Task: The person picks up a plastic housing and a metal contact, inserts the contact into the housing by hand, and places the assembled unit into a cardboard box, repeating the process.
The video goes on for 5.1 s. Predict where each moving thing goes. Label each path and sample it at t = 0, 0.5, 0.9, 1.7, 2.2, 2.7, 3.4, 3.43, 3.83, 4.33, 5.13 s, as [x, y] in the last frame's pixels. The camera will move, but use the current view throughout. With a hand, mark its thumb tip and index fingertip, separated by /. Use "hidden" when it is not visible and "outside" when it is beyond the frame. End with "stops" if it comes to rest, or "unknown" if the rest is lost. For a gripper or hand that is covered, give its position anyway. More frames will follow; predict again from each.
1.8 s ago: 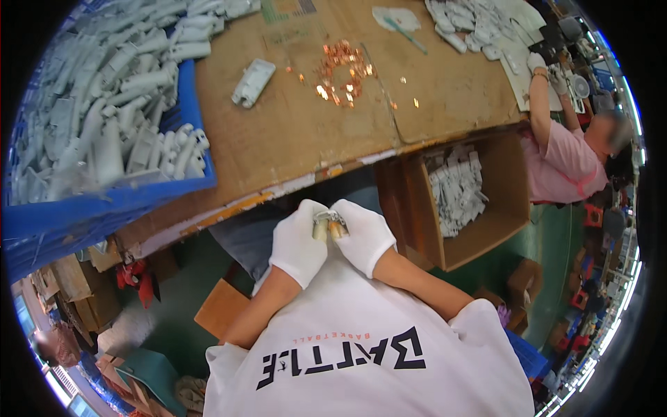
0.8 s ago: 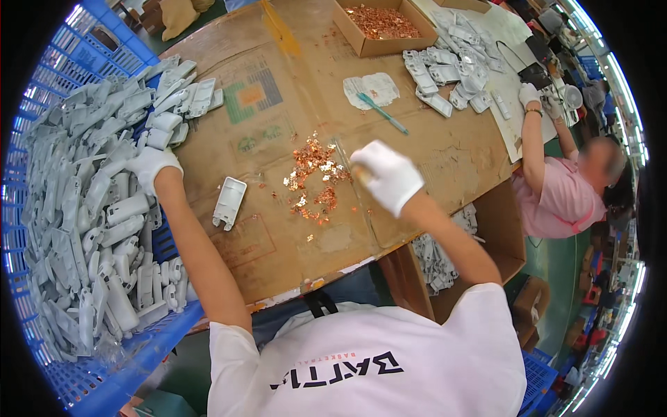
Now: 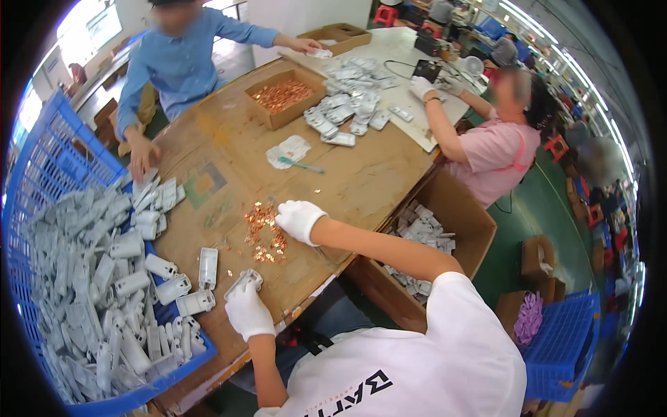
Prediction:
white plastic housing: [244, 283] [246, 288] [254, 289] [261, 292] [259, 288] [261, 288] [303, 344] [303, 346] [307, 352] [302, 349] [281, 337]
small copper contact: hidden hidden [283, 214] [251, 272] hidden hidden hidden hidden hidden hidden hidden
left hand: [253, 291]/[257, 283] [247, 299]/[237, 282] [256, 291]/[250, 282] [255, 282]/[241, 267] [252, 281]/[245, 268] [258, 292]/[245, 275] [304, 344]/[297, 337] [304, 346]/[297, 340] [302, 346]/[298, 342] [303, 344]/[298, 343] [276, 336]/[279, 324]
right hand: [291, 226]/[288, 224] [293, 225]/[284, 219] [300, 226]/[294, 220] [262, 277]/[253, 273] [255, 279]/[252, 276] [257, 283]/[254, 271] [312, 344]/[305, 336] [313, 346]/[306, 338] [311, 346]/[307, 340] [311, 353]/[308, 345] [299, 348]/[289, 333]

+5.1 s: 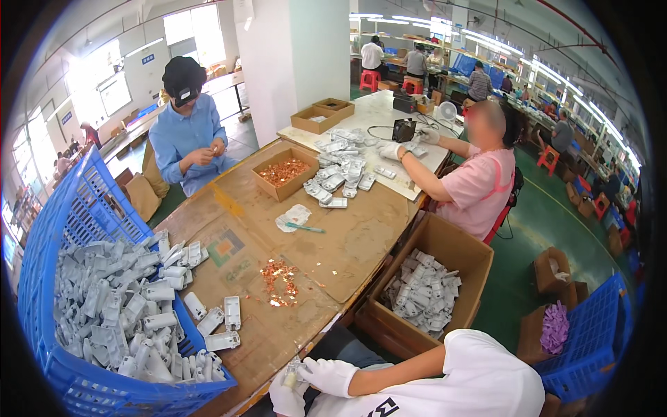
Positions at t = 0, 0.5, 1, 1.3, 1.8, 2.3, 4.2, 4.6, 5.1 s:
white plastic housing: [296, 374] [303, 365] [309, 359] [301, 355] [301, 356] [300, 351] [309, 354] [316, 228] hidden
left hand: [292, 373]/[294, 364] [296, 360]/[304, 353] [298, 352]/[306, 344] [290, 349]/[294, 341] [287, 349]/[287, 337] [283, 343]/[284, 333] [283, 353]/[294, 334] [272, 339]/[249, 327] [265, 343]/[247, 332]
right hand: [313, 383]/[303, 369] [315, 372]/[308, 362] [319, 370]/[314, 361] [310, 365]/[305, 357] [307, 360]/[300, 355] [308, 354]/[296, 346] [327, 365]/[301, 355] [316, 235]/[316, 226] [299, 218]/[297, 212]

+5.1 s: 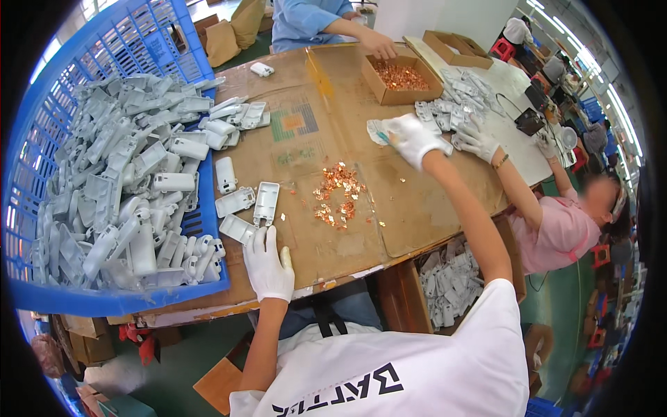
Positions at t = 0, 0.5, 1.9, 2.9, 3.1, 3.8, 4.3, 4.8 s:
white plastic housing: [239, 229] [257, 240] [261, 245] stops
white plastic housing: [235, 201] [235, 201] [238, 185] [243, 218] [247, 227] [287, 248] [280, 227] [290, 240]
small copper contact: hidden hidden hidden hidden [359, 200] [304, 215] [275, 195] [300, 204]
left hand: [286, 251]/[273, 230] [280, 248]/[270, 235] [232, 196]/[232, 186] [234, 225]/[234, 223] [247, 234]/[241, 228] [293, 264]/[284, 248] [296, 247]/[281, 227] [286, 252]/[278, 227]
right hand: [398, 136]/[399, 128] [374, 192]/[368, 186] [369, 194]/[366, 188] [369, 213]/[369, 209] [369, 212]/[368, 209] [320, 222]/[308, 205] [298, 207]/[284, 190] [298, 216]/[305, 193]

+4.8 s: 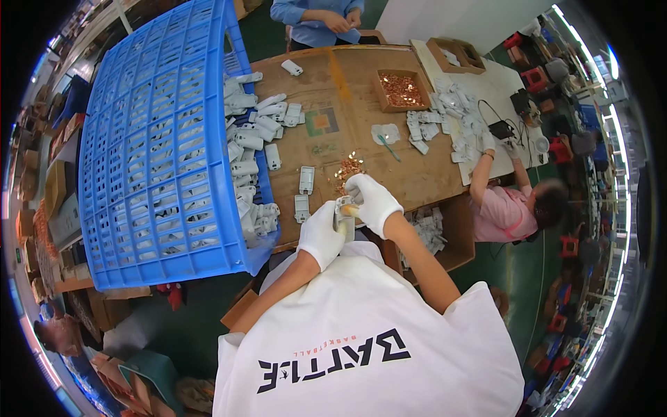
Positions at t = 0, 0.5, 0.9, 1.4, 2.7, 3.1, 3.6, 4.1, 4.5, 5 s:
white plastic housing: [306, 179] [306, 179] [306, 179] [306, 179] [306, 179] [306, 179] [306, 179] [305, 180] [307, 180] [328, 188]
white plastic housing: [345, 217] [334, 256] [339, 260] [388, 238] [386, 199] [378, 196] [434, 117] hidden hidden hidden
left hand: [342, 221]/[337, 210] [331, 256]/[329, 248] [335, 258]/[333, 251] [384, 231]/[383, 227] [383, 200]/[381, 192] [363, 198]/[355, 188] [311, 232]/[303, 228] [296, 186]/[288, 177] [302, 178]/[303, 174] [326, 195]/[325, 180]
right hand: [345, 205]/[346, 194] [336, 257]/[337, 248] [343, 263]/[347, 258] [392, 239]/[393, 235] [396, 206]/[396, 190] [389, 193]/[387, 185] [437, 123]/[441, 120] [361, 169]/[356, 163] [353, 172]/[351, 171] [357, 172]/[356, 165]

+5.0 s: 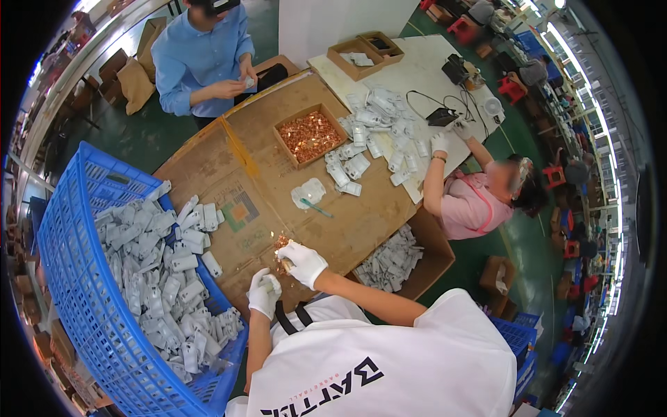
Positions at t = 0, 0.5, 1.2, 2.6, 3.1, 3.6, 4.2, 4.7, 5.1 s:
white plastic housing: [267, 284] [280, 294] [254, 280] [234, 279] stops
white plastic housing: [257, 300] [257, 300] hidden [296, 288] [290, 288] [297, 299] [300, 313] [293, 314] [286, 305]
small copper contact: [278, 255] [283, 278] [291, 283] [294, 270] [288, 282] [296, 293] hidden hidden hidden
left hand: [272, 282]/[266, 267] [293, 295]/[295, 283] [256, 279]/[252, 276] [305, 284]/[301, 270] [299, 289]/[287, 279] [304, 306]/[291, 294] [295, 318]/[289, 311] [288, 315]/[286, 311] [284, 303]/[281, 298]
right hand: [285, 262]/[282, 256] [287, 282]/[284, 274] [295, 289]/[292, 283] [300, 273]/[295, 265] [296, 284]/[290, 279] [297, 296]/[294, 285] [302, 311]/[303, 304] [301, 323]/[291, 308] [304, 323]/[290, 303]

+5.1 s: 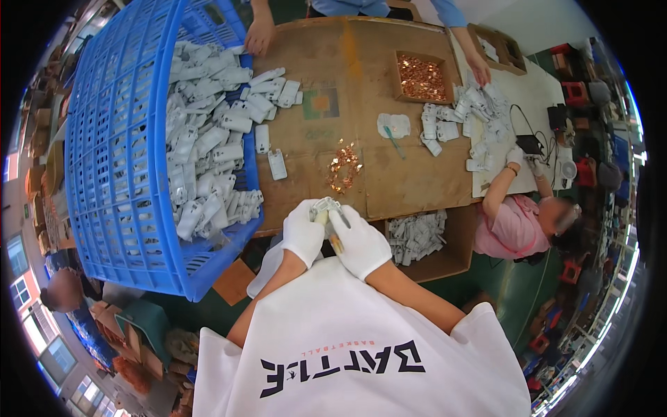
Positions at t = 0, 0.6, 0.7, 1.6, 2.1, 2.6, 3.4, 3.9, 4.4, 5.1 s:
white plastic housing: [327, 214] [342, 176] [385, 152] hidden hidden hidden hidden hidden hidden hidden
white plastic housing: [262, 139] [262, 139] [262, 139] [264, 135] [265, 129] [265, 132] [330, 171] [340, 196] [325, 193] [333, 194]
small copper contact: hidden hidden hidden hidden hidden hidden [345, 162] [355, 182] [334, 183] [349, 180]
left hand: [324, 211]/[323, 205] [333, 171]/[330, 166] [322, 169]/[316, 163] [261, 141]/[259, 139] [273, 134]/[267, 132] [275, 127]/[274, 130] [343, 175]/[342, 170] [346, 183]/[350, 176] [328, 194]/[323, 170] [340, 193]/[337, 176]
right hand: [336, 241]/[334, 214] [352, 189]/[353, 174] [385, 163]/[386, 152] [351, 150]/[354, 148] [355, 147]/[354, 144] [354, 143]/[354, 142] [348, 165]/[346, 159] [358, 187]/[356, 179] [337, 190]/[338, 180] [347, 185]/[354, 174]

